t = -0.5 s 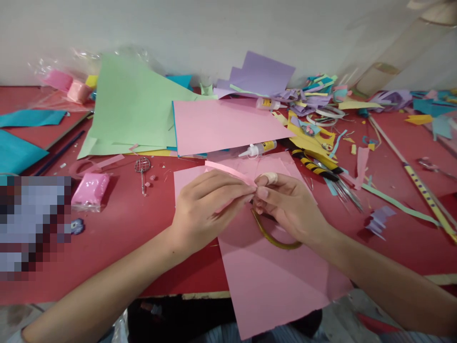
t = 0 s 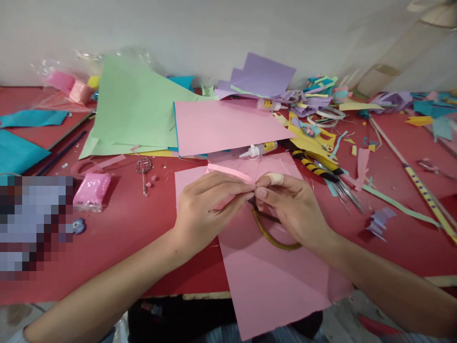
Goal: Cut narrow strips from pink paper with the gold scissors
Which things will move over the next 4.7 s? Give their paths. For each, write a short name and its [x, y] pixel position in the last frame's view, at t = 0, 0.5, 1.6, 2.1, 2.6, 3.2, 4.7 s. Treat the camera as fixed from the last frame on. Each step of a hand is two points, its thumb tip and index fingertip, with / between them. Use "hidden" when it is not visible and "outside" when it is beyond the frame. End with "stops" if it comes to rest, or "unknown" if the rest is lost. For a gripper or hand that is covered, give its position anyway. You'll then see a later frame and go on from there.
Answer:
narrow pink paper strip: [232, 171] [231, 169] [230, 192] [224, 195] [251, 191] [251, 192] [254, 195]
right hand: [256, 192]/[258, 187] [255, 192]/[253, 192] [254, 196]/[253, 196] [253, 194]/[256, 198] [255, 192]/[258, 196] [254, 191]/[254, 193] [257, 196]/[260, 203]

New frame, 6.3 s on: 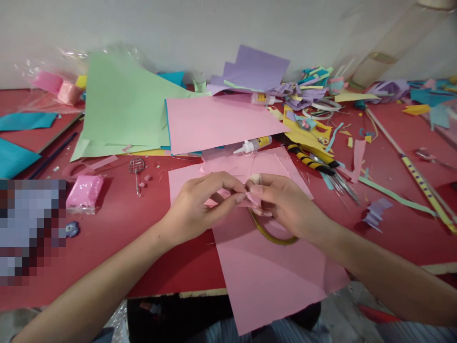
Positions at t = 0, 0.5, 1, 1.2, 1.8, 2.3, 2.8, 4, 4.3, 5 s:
narrow pink paper strip: [241, 201] [241, 201] [240, 203] [238, 204] [240, 200] [240, 207] [238, 218] [244, 219] stops
left hand: [241, 197]/[244, 196] [240, 193]/[246, 196] [240, 192]/[243, 191] [241, 192]/[244, 192] [238, 188]/[243, 187] [236, 185]/[239, 185] [233, 186]/[235, 184] [233, 185]/[238, 185] [233, 186]/[235, 187] [229, 188]/[233, 187]
right hand: [246, 188]/[254, 199] [246, 186]/[260, 201] [245, 193]/[249, 195] [244, 198]/[245, 189] [247, 191]/[246, 186] [246, 191]/[244, 184] [245, 190]/[244, 185] [246, 186]/[243, 187] [244, 185]/[242, 189] [243, 189]/[241, 192]

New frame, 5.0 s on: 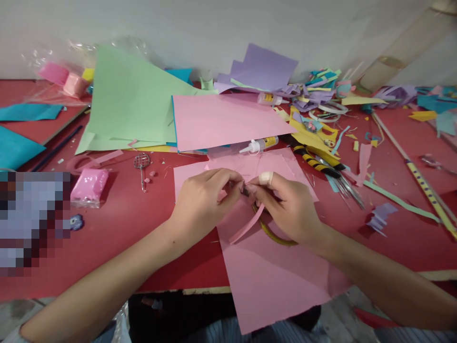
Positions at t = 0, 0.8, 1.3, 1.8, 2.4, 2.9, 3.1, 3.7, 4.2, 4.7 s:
narrow pink paper strip: [251, 221] [255, 223] [255, 222] [255, 221] [253, 225] [271, 233] [272, 241] [288, 243] [288, 233] [289, 234]
left hand: [236, 186]/[239, 186] [247, 185]/[248, 187] [247, 187]/[246, 197] [249, 188]/[249, 195] [241, 190]/[248, 191] [238, 190]/[243, 191] [238, 191]/[243, 192] [243, 190]/[246, 193] stops
right hand: [250, 188]/[248, 190] [253, 188]/[247, 183] [254, 191]/[249, 186] [255, 193]/[251, 192] [252, 194]/[252, 194] [255, 194]/[253, 193] [254, 195]/[253, 195] [251, 189]/[256, 198] [252, 187]/[254, 199] [251, 188]/[252, 199]

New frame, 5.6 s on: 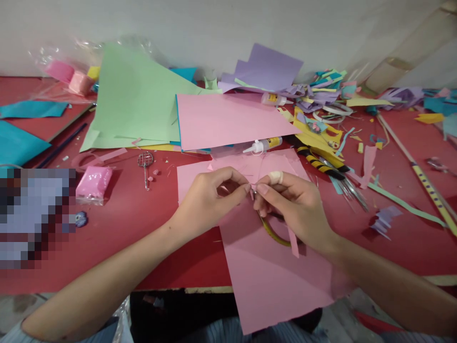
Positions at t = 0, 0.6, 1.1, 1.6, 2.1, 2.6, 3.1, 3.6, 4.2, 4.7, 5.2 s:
narrow pink paper strip: [292, 236] [267, 249] [259, 256] [238, 208] [234, 220] [233, 222] [241, 267] [247, 275] [259, 263] [236, 248] [256, 240]
left hand: [247, 189]/[250, 191] [254, 190]/[257, 195] [252, 189]/[257, 194] [251, 190]/[262, 190] [259, 195]/[265, 189] [257, 191]/[263, 186] [262, 211]/[270, 201] [269, 216]/[270, 214] [268, 213]/[266, 209] [261, 196]/[258, 196] [255, 188]/[254, 188]
right hand: [259, 185]/[257, 194] [261, 186]/[261, 191] [255, 189]/[259, 188] [259, 187]/[258, 183] [268, 186]/[268, 189] [261, 188]/[268, 198] [262, 202]/[265, 202] [271, 211]/[270, 211] [266, 210]/[269, 199] [263, 193]/[265, 193] [256, 193]/[261, 186]

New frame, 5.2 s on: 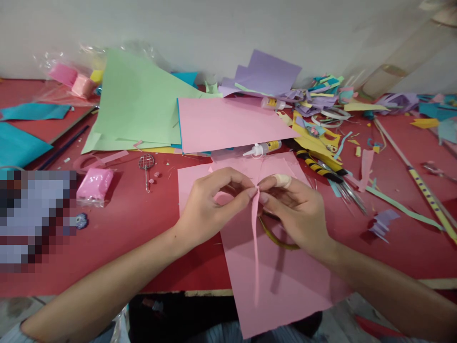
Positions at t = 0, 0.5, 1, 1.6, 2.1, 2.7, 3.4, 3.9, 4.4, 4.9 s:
narrow pink paper strip: [256, 243] [221, 234] [219, 236] [213, 223] [215, 196] [229, 270] [279, 220] [285, 226] [278, 229] [273, 231]
left hand: [255, 191]/[254, 192] [256, 191]/[256, 194] [251, 192]/[256, 194] [256, 197]/[255, 196] [263, 202]/[262, 205] [267, 215]/[267, 211] [255, 190]/[252, 192] [262, 196]/[259, 196] [264, 201]/[265, 201] [264, 202]/[263, 202]
right hand: [256, 196]/[261, 189] [258, 195]/[262, 194] [257, 194]/[261, 195] [258, 196]/[264, 192] [263, 203]/[269, 202] [264, 216]/[265, 193] [261, 191]/[259, 192] [259, 192]/[261, 196] [262, 203]/[263, 205] [264, 205]/[260, 205]

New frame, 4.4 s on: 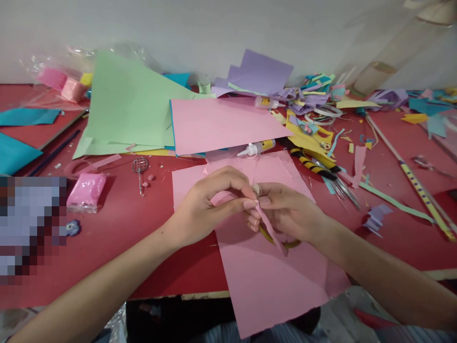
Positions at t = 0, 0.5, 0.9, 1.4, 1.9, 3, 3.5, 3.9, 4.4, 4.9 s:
narrow pink paper strip: [271, 230] [266, 231] [249, 192] stops
left hand: [256, 202]/[257, 202] [256, 203]/[255, 203] [248, 189]/[246, 192] [249, 190]/[247, 192] [246, 188]/[246, 190] [248, 185]/[249, 192] [242, 188]/[243, 191] stops
right hand: [255, 204]/[256, 205] [257, 206]/[253, 205] [248, 199]/[248, 188] [252, 194]/[251, 192] [252, 194]/[250, 192] [254, 194]/[250, 192] [252, 196]/[250, 195] [252, 194]/[249, 197] [250, 195]/[247, 193] [249, 196]/[246, 196]

